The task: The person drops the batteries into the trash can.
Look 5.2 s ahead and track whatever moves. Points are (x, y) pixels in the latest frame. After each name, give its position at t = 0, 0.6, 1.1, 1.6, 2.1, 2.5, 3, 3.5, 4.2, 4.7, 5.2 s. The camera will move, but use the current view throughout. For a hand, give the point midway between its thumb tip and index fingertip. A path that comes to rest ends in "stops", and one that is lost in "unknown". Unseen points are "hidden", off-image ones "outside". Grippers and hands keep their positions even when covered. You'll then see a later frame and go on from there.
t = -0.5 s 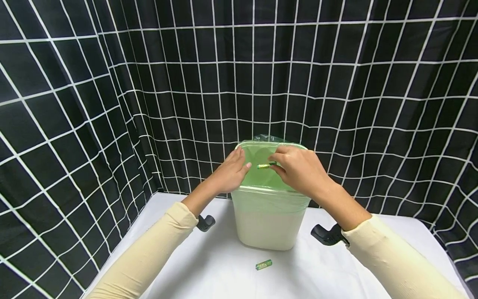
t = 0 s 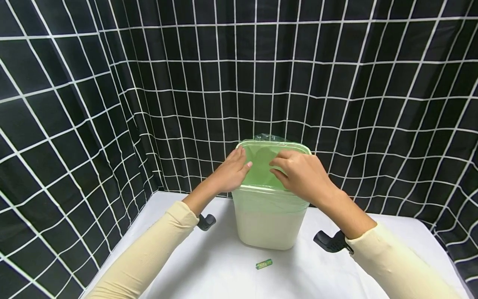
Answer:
green battery: (264, 264) (264, 264) (264, 264) (264, 264) (264, 264) (264, 264) (264, 264) (263, 264) (264, 267) (263, 259) (261, 251)
right hand: (279, 167) (276, 179) (273, 196) (271, 219) (270, 237) (270, 243) (272, 248) (272, 252) (274, 256) (274, 251) (274, 244)

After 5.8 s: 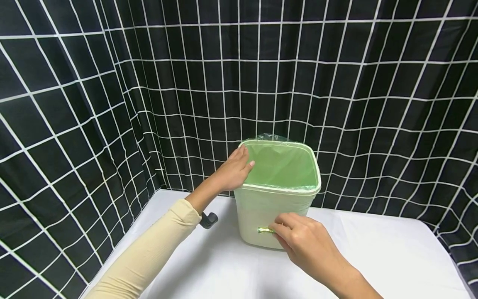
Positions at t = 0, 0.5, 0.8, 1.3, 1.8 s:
green battery: (266, 230) (270, 213) (272, 203) (273, 183) hidden
right hand: (280, 224) (284, 208) (286, 200) (287, 182) unknown

